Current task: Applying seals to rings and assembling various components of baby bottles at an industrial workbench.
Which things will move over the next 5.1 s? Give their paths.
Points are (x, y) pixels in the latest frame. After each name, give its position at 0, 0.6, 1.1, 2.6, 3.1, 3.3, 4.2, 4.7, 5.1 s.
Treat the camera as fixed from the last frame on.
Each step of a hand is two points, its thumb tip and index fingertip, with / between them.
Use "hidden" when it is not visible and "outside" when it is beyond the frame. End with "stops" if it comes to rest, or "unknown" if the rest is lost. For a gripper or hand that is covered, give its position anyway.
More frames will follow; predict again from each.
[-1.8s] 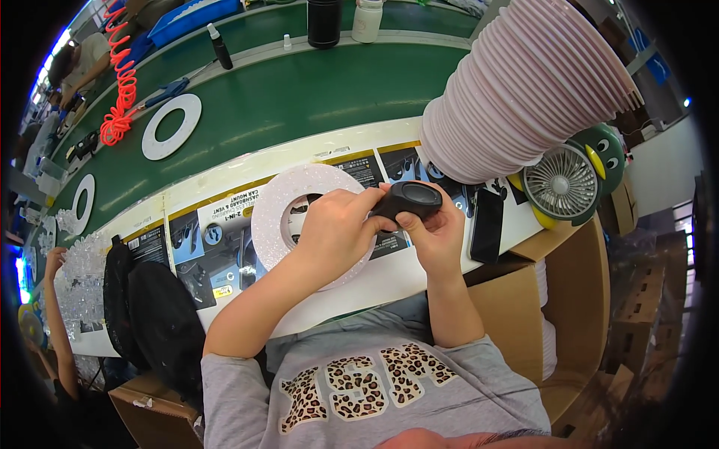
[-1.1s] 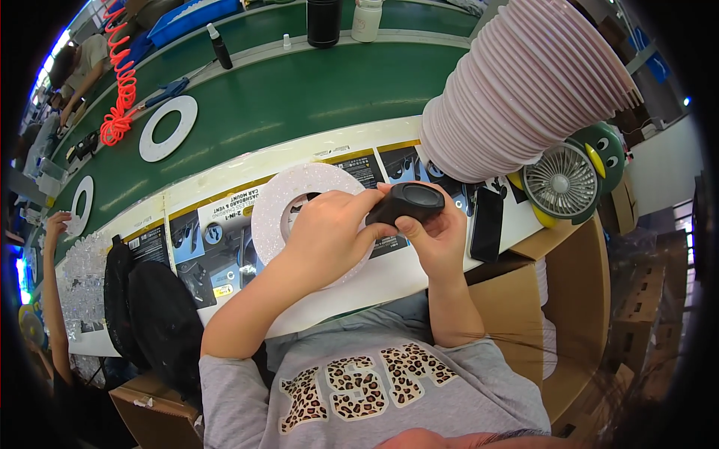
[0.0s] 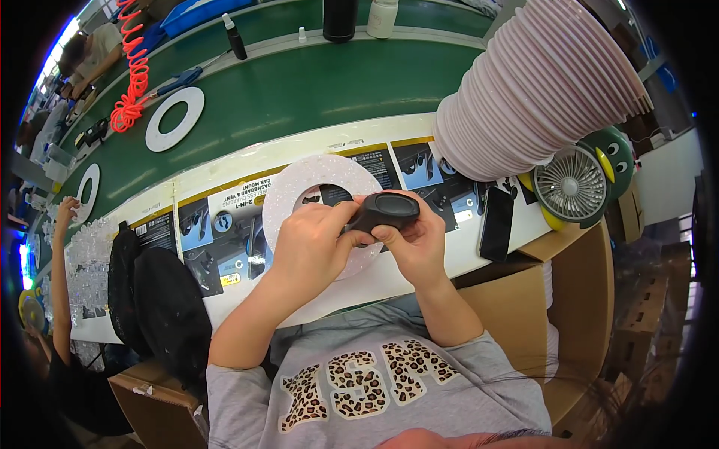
black squeeze glue bottle: (383, 213) (407, 224) (406, 225) (445, 189) (396, 129) (350, 118) (335, 134) stops
flat white ring: (324, 216) (324, 216) (324, 216) (318, 82) (295, 86) stops
left hand: (355, 236)/(355, 212) (389, 248)/(380, 223) (387, 246)/(382, 225) (317, 130)/(320, 104) (374, 167)/(366, 135) (344, 150)/(337, 121) (328, 157)/(324, 131) (326, 157)/(323, 140) (323, 152)/(325, 126)
right hand: (370, 227)/(376, 196) (396, 241)/(400, 207) (396, 240)/(398, 208) (469, 182)/(452, 167) (406, 118)/(401, 104) (337, 128)/(349, 99) (335, 149)/(344, 127) unknown

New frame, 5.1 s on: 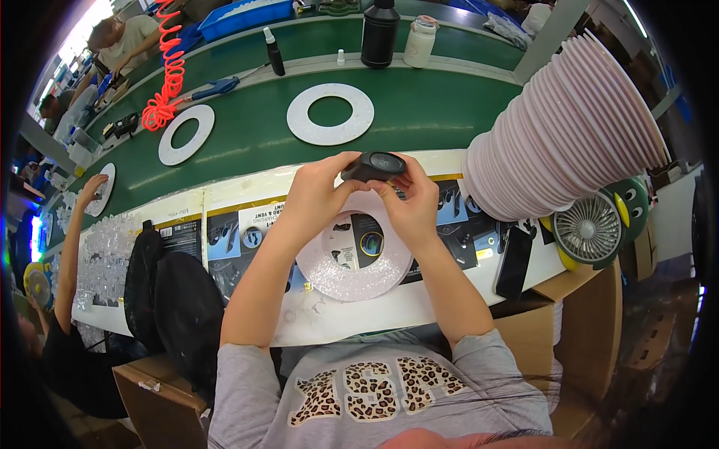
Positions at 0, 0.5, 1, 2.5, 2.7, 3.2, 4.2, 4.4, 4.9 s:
black squeeze glue bottle: (373, 168) (370, 168) (369, 168) (354, 177) (355, 178) (356, 178) (347, 192) stops
left hand: (360, 184)/(363, 158) (355, 180)/(359, 159) (355, 180)/(358, 158) (334, 193)/(336, 174) (334, 192)/(339, 173) (337, 195)/(340, 170) (330, 209)/(329, 186) stops
right hand: (369, 183)/(382, 159) (367, 182)/(379, 159) (367, 181)/(378, 159) (349, 194)/(362, 174) (350, 193)/(365, 174) (353, 195)/(367, 170) (344, 210)/(350, 181) stops

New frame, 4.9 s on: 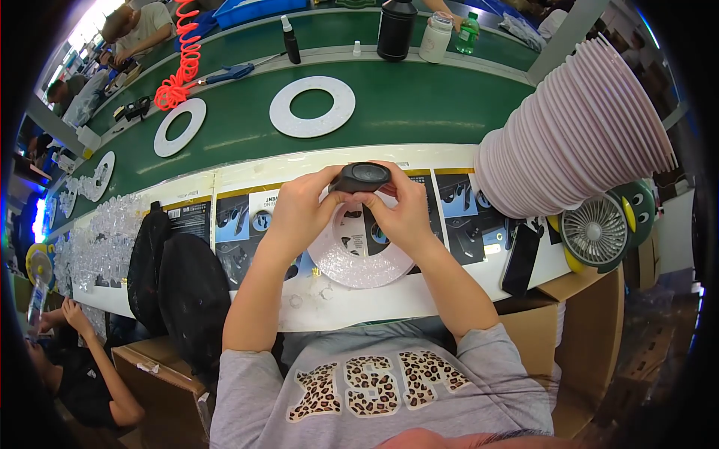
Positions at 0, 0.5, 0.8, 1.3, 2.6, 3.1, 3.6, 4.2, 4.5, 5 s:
black squeeze glue bottle: (361, 178) (347, 192) (348, 192) (347, 192) (336, 200) (331, 206) (331, 208) (336, 204) (342, 201) (342, 202)
left hand: (342, 195)/(341, 172) (336, 214)/(331, 189) (335, 212)/(330, 188) (333, 214)/(329, 189) (320, 216)/(319, 194) (322, 229)/(311, 205) (320, 227)/(310, 204) (326, 227)/(315, 202) (336, 225)/(324, 203) (334, 223)/(324, 207)
right hand: (356, 196)/(365, 168) (344, 212)/(352, 182) (343, 210)/(351, 182) (344, 213)/(351, 182) (334, 216)/(340, 191) (330, 226)/(334, 197) (329, 226)/(334, 197) (334, 223)/(340, 193) (340, 221)/(346, 190) (341, 219)/(349, 192)

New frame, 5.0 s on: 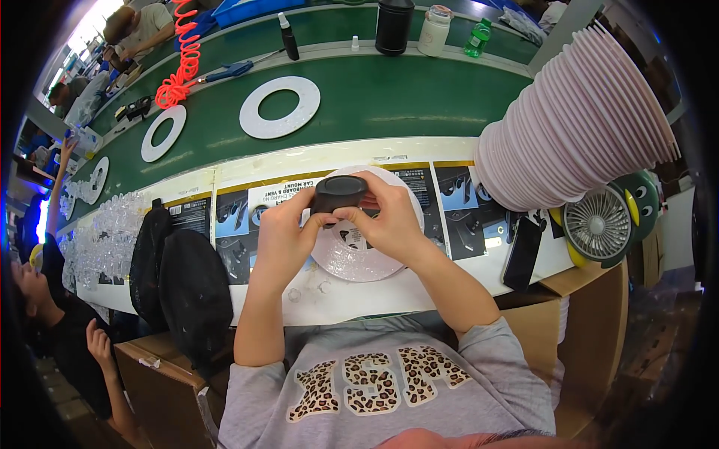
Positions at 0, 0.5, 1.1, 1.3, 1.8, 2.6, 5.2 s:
black squeeze glue bottle: (338, 194) (337, 194) (384, 195) (392, 216) (374, 238) (371, 236) (333, 248)
left hand: (331, 215)/(321, 200) (332, 218)/(321, 199) (327, 199)/(316, 175) (278, 160)/(283, 158) (298, 164)/(298, 161) stops
right hand: (337, 211)/(345, 184) (337, 214)/(342, 183) (417, 166)/(388, 174) (423, 166)/(394, 194) (403, 196)/(377, 232) (395, 194)/(372, 231) (349, 204)/(333, 241)

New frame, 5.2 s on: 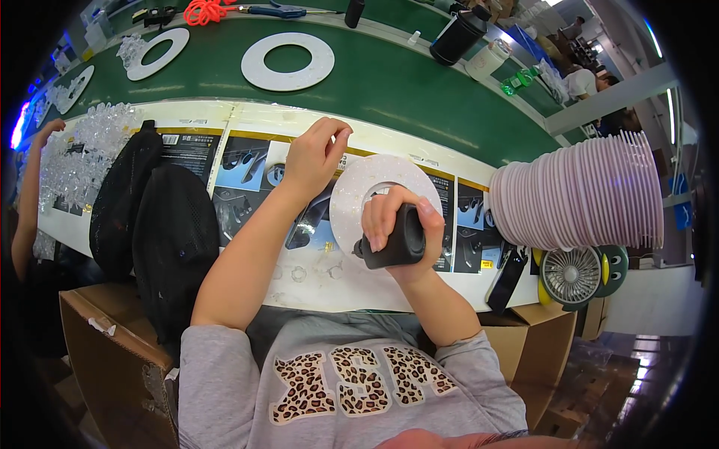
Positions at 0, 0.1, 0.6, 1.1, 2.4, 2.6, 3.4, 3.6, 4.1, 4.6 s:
black squeeze glue bottle: (393, 239) (401, 239) (406, 254) (408, 251) (465, 170) (466, 164) (463, 160) (466, 157) (477, 154) (484, 157)
flat white ring: (386, 212) (386, 212) (386, 212) (386, 212) (379, 211) (378, 209) (371, 80) (352, 76) stops
left hand: (344, 133)/(345, 132) (344, 133)/(345, 132) (343, 133)/(344, 132) (343, 132)/(344, 131) (369, 272)/(394, 245) (367, 270)/(393, 247) (366, 149)/(381, 124) (364, 137)/(376, 114) (396, 97)/(398, 85) (478, 61)/(484, 46)
right hand: (429, 200)/(390, 231) (441, 197)/(403, 229) (442, 216)/(408, 249) (442, 212)/(410, 244) (482, 169)/(465, 162) (480, 166)/(463, 159) (474, 166)/(459, 162) (474, 163)/(460, 158) (473, 165)/(462, 158) (456, 160)/(457, 162)

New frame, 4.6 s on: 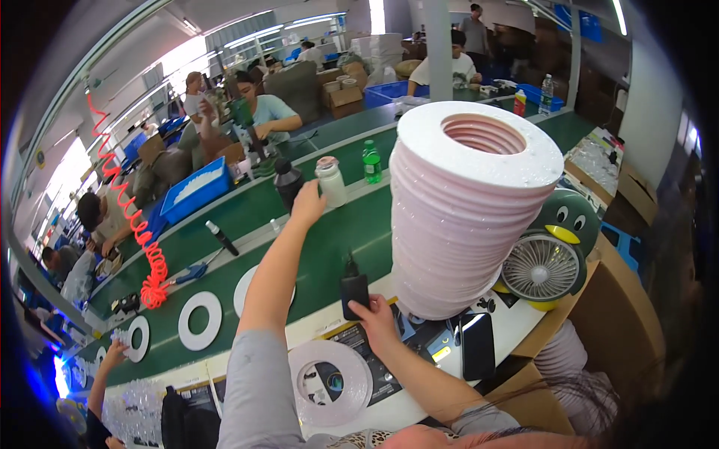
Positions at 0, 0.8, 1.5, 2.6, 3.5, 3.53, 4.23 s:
black squeeze glue bottle: (354, 292) (351, 300) (352, 309) (328, 337) stops
white water bottle with clear flip lid: (331, 183) (334, 195) (254, 276) (331, 400) (346, 416) (345, 420) outside
left hand: (323, 195)/(317, 179) (339, 180)/(332, 165) (256, 264)/(219, 224) (261, 402)/(257, 360) outside/(283, 366) outside/(280, 372) (220, 383)/(279, 368)
right hand: (351, 303)/(361, 297) (342, 313)/(357, 301) (347, 322)/(357, 295) (334, 433)/(325, 386) outside/(325, 405) outside/(323, 408) outside/(316, 446)

